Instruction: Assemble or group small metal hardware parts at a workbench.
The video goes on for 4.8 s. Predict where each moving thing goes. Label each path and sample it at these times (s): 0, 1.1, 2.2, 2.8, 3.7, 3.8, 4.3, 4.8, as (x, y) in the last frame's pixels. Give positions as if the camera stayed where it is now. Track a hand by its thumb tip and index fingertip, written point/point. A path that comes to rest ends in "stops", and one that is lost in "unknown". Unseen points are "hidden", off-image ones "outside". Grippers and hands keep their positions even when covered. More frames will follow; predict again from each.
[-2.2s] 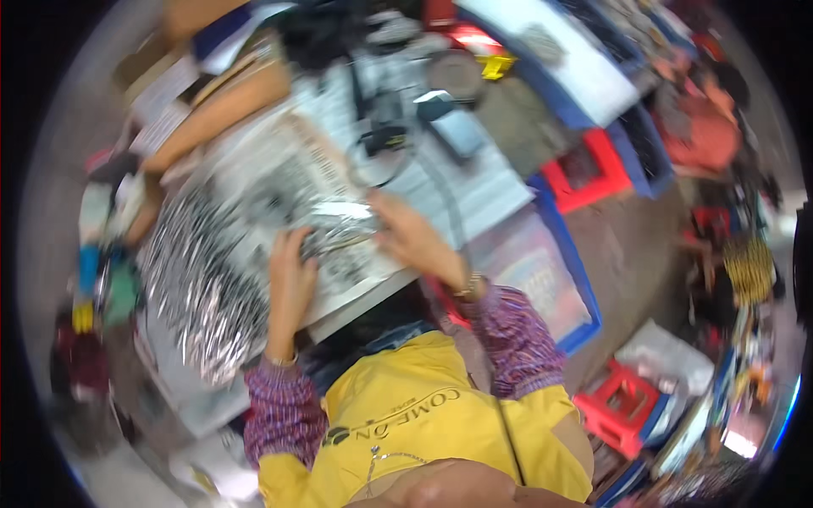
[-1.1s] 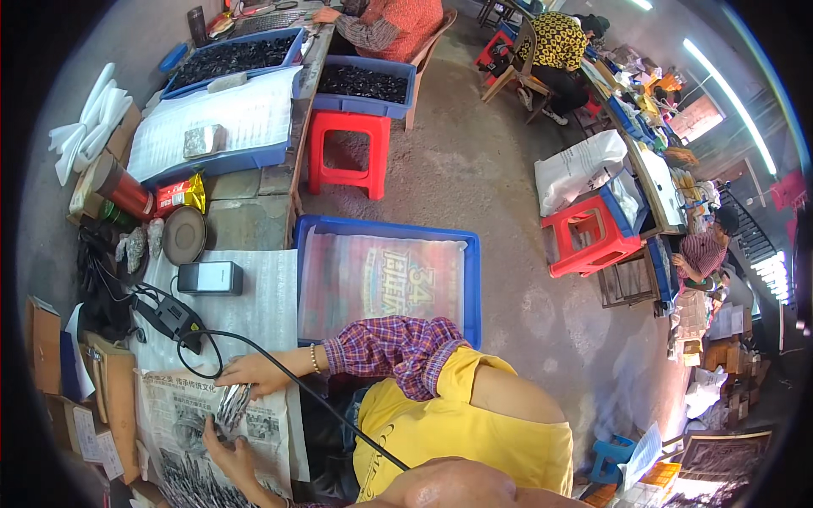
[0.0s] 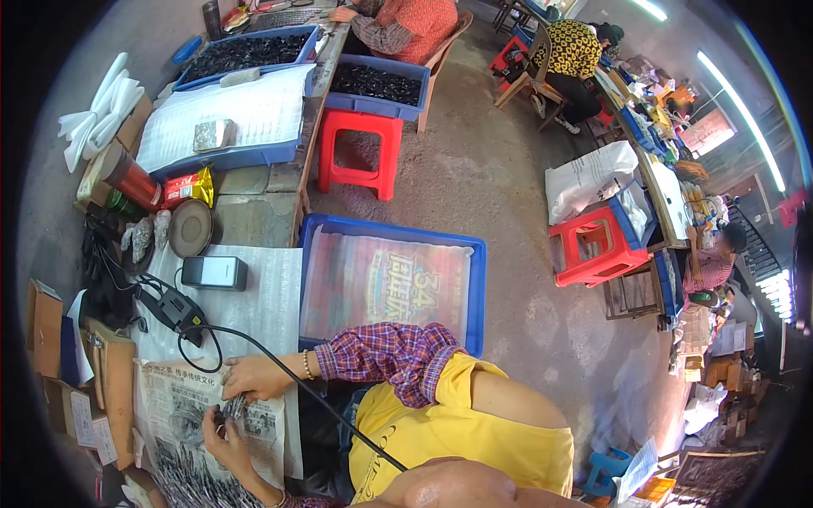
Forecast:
left hand: (227, 422)/(213, 407) (229, 419)/(197, 412) (235, 420)/(206, 407) (240, 419)/(212, 406) (251, 430)/(243, 424) stops
right hand: (253, 404)/(231, 400) (251, 428)/(238, 425) (253, 425)/(244, 421) (254, 423)/(241, 419) (281, 378)/(257, 361) (284, 369)/(263, 351) (287, 377)/(268, 356) (275, 365)/(269, 353)

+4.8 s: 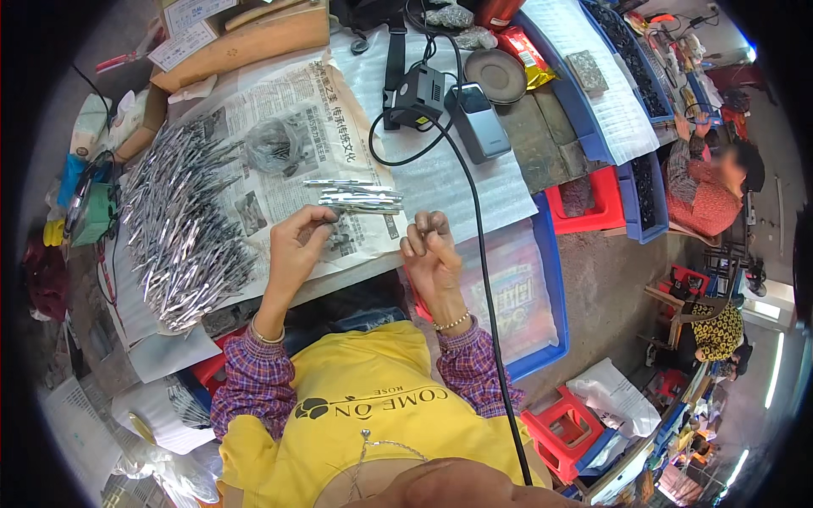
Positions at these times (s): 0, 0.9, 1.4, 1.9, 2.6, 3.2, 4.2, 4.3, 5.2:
small dark gray wad: hidden (379, 255) (374, 255) (377, 253) (286, 152) (255, 155) (241, 135) (241, 130) hidden
left hand: (326, 229)/(330, 219) (370, 262)/(383, 239) (372, 262)/(384, 238) (374, 261)/(382, 240) (283, 155)/(286, 145) (258, 148)/(260, 138) (254, 131)/(249, 125) (258, 130)/(248, 129) (369, 189)/(379, 181)
right hand: (434, 239)/(438, 225) (402, 232)/(425, 190) (399, 239)/(417, 193) (403, 237)/(414, 192) (404, 233)/(400, 214) (358, 214)/(360, 178) (338, 215)/(336, 192) (338, 216)/(337, 190) (358, 219)/(363, 204)

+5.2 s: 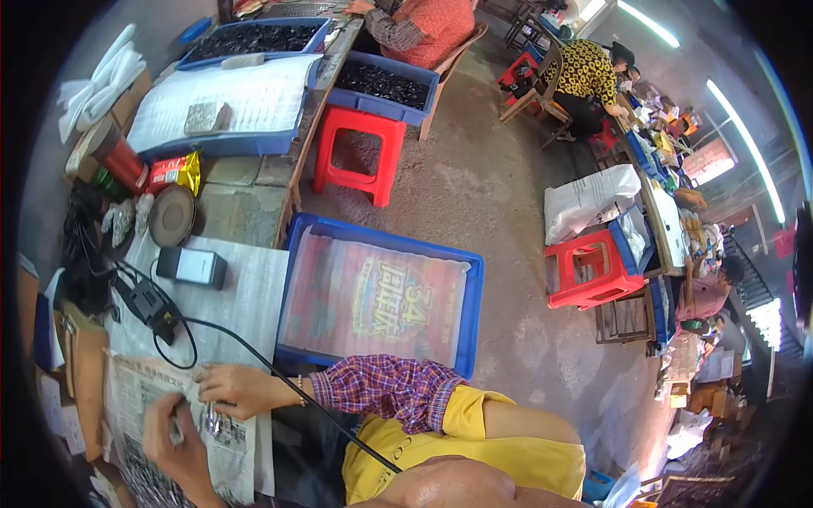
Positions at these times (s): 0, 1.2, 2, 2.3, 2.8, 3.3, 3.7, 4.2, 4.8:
small dark gray wad: hidden hidden (198, 458) (209, 445) (209, 446) (198, 448) (204, 441) (205, 447) (215, 450)
left hand: (178, 410)/(173, 402) outside (206, 459)/(198, 451) (214, 445)/(207, 439) (214, 442)/(209, 437) (204, 445)/(198, 440) (209, 437)/(204, 432) (209, 441)/(204, 436) (216, 450)/(211, 444)
right hand: (221, 412)/(210, 402) (218, 400)/(205, 394) (212, 397)/(195, 379) (210, 402)/(190, 384) (220, 414)/(198, 398) (228, 421)/(200, 402) (227, 426)/(201, 407) (225, 423)/(206, 408) (223, 407)/(220, 409)

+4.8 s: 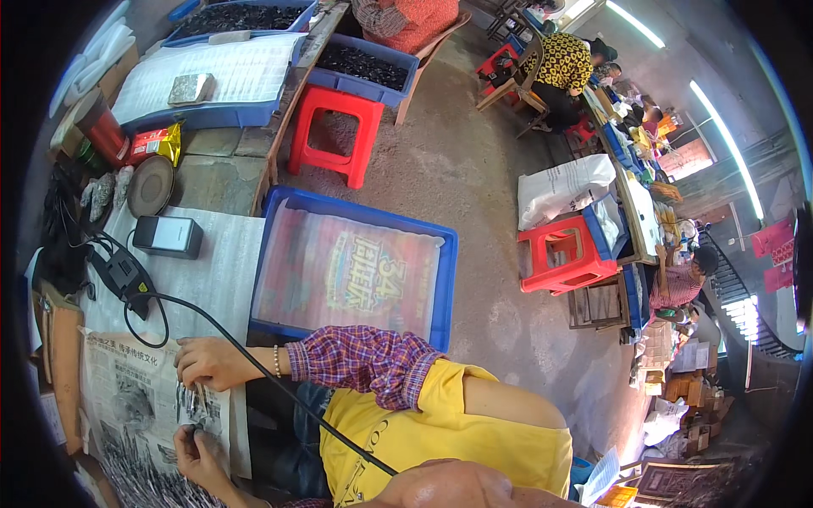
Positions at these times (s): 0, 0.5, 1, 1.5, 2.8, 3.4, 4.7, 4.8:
small dark gray wad: (193, 434) (201, 436) (216, 435) (218, 433) (215, 425) (215, 419) (222, 411) (222, 411)
single slim metal strip: hidden hidden (203, 394) hidden (237, 408) (244, 409) (254, 415) (254, 415)
left hand: (195, 433)/(189, 428) (206, 434)/(200, 428) (217, 439)/(210, 433) (219, 438)/(213, 433) (213, 429)/(206, 421) (218, 422)/(210, 413) (223, 412)/(215, 404) (223, 412)/(216, 405)
right hand: (200, 384)/(197, 386) (203, 386)/(199, 386) (203, 375)/(194, 371) (210, 383)/(204, 379) (255, 406)/(243, 401) (258, 404)/(250, 401) (269, 411)/(260, 408) (269, 411)/(261, 409)

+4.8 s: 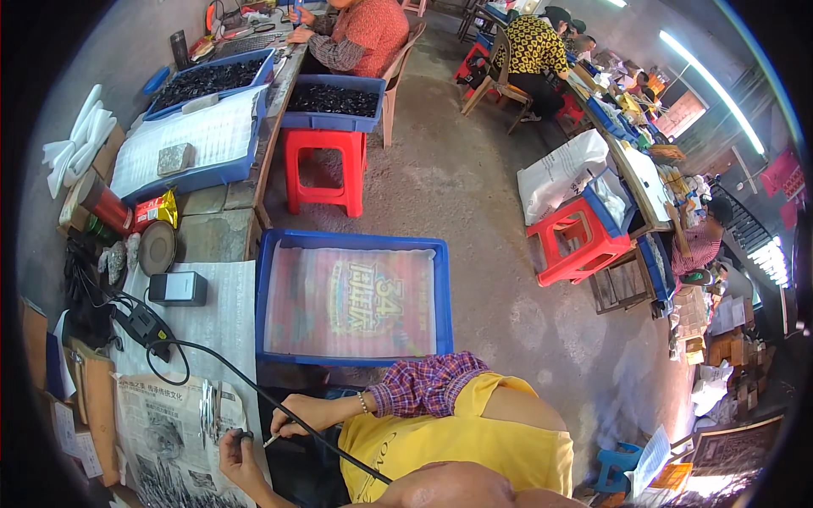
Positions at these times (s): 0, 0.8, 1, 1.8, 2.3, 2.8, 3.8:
right hand: (286, 433)/(278, 433) (292, 432)/(280, 426) (293, 432)/(281, 428) (298, 437)/(286, 432) stops

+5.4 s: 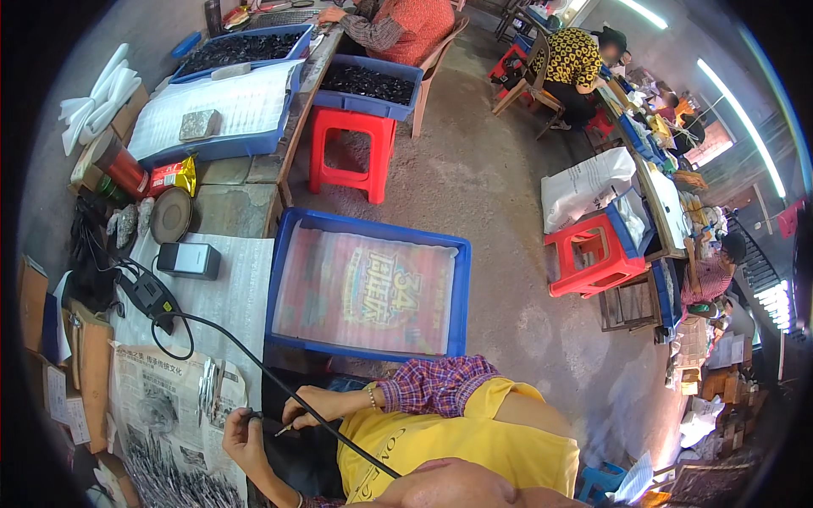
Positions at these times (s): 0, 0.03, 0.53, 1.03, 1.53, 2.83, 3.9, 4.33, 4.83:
small dark gray wad: (254, 417) (255, 416) (254, 417) (253, 417) (256, 423) (263, 421) (253, 428) (263, 428) (229, 423)
single slim metal strip: (285, 429) (285, 429) (284, 429) (283, 429) (273, 416) (279, 415) (272, 423) (277, 424) (294, 405)
left hand: (254, 419)/(246, 411) (254, 419)/(246, 411) (253, 419)/(245, 410) (252, 420)/(246, 411) (257, 424)/(250, 418) (264, 422)/(258, 417) (249, 425)/(251, 423) (263, 423)/(261, 424) (233, 430)/(226, 423)
right hand: (300, 427)/(289, 422) (300, 426)/(289, 421) (301, 427)/(288, 421) (300, 428)/(288, 423) (295, 410)/(284, 403) (295, 412)/(285, 407) (292, 422)/(280, 416) (296, 423)/(287, 419) (306, 408)/(297, 406)

